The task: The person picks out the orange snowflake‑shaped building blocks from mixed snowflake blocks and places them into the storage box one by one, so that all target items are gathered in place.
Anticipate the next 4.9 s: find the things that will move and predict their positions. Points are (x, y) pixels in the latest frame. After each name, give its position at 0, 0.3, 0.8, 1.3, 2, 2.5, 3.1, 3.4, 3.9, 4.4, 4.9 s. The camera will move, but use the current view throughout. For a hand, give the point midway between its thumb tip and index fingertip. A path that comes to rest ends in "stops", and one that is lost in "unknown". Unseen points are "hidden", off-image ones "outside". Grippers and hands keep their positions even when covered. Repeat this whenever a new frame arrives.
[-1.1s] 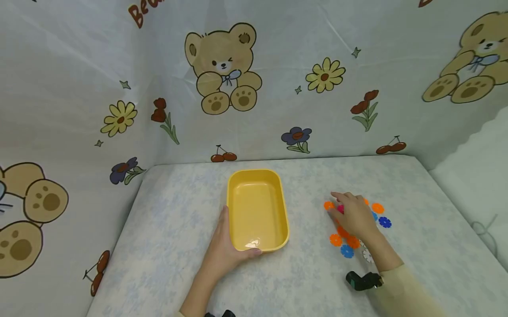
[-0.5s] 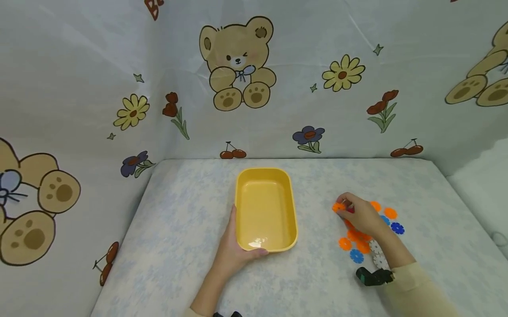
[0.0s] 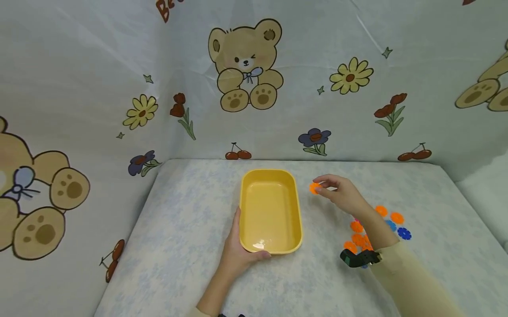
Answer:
orange snowflake block: (315, 188) (285, 184) (263, 188) (260, 195) stops
orange snowflake block: hidden (366, 210) (366, 210) (366, 210) (366, 210) (366, 210) (366, 210) (366, 210) (363, 206) (309, 190) (261, 200)
right hand: (318, 187) (288, 182) (265, 187) (262, 192) (257, 192) (283, 171) (366, 200) (369, 211) (365, 209) (311, 190) (264, 199)

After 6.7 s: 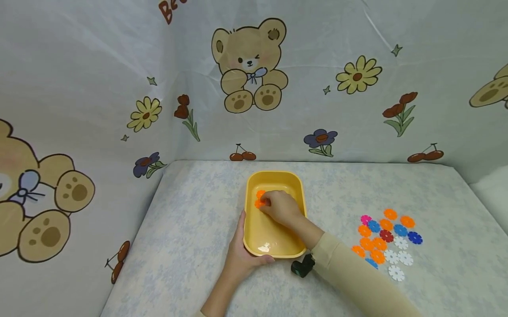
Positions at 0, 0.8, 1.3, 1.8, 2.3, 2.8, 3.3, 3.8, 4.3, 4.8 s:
orange snowflake block: (390, 214) (390, 214) (390, 214) (391, 212) (343, 197) (276, 202) (259, 213) stops
right hand: (263, 206) (348, 195) (398, 218) (395, 214) (347, 196) (280, 202) (263, 212) (264, 213) (264, 218) (267, 210)

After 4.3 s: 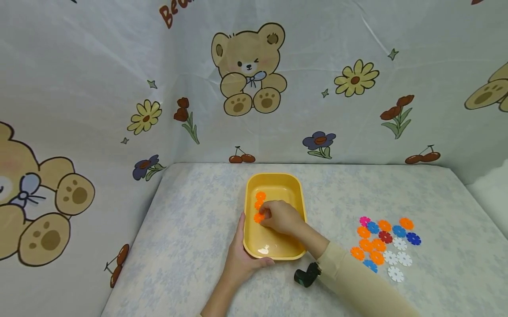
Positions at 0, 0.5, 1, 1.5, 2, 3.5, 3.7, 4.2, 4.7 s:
orange snowflake block: (406, 224) (406, 224) (406, 224) (406, 224) (407, 222) (259, 224) stops
right hand: (264, 220) (267, 212) (344, 200) (408, 225) (408, 225) (261, 226) (261, 230) (262, 232) (263, 234)

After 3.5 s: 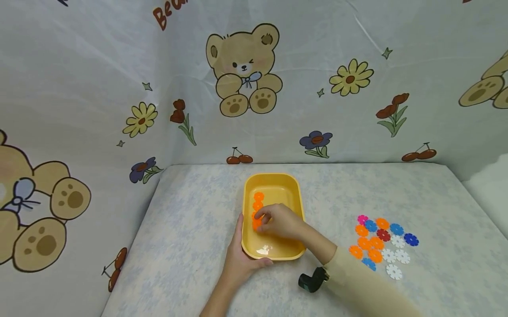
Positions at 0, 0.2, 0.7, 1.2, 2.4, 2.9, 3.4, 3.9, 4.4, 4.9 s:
orange snowflake block: (382, 224) (382, 224) (382, 224) (382, 224) (382, 224) (382, 224) (382, 223) (383, 222) (338, 210) (285, 210)
right hand: (259, 227) (260, 230) (260, 233) (262, 234) (345, 201) (369, 220) (385, 225) (386, 225) (341, 210) (288, 210)

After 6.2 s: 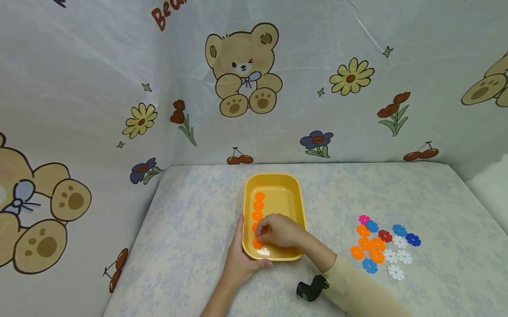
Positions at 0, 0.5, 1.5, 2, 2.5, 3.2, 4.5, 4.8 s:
orange snowflake block: (357, 253) (357, 253) (357, 253) (356, 251) (357, 249) (317, 202) (274, 197) (275, 197)
right hand: (262, 241) (261, 242) (348, 236) (355, 251) (358, 252) (320, 201) (274, 195) (276, 195)

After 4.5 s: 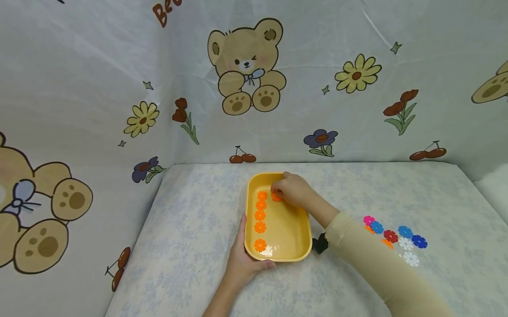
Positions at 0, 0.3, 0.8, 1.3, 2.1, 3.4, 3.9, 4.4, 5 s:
orange snowflake block: (369, 229) (369, 229) (369, 229) (369, 229) (368, 229) (278, 206) stops
right hand: (277, 195) (279, 194) (292, 182) (364, 210) (370, 230) (280, 204) stops

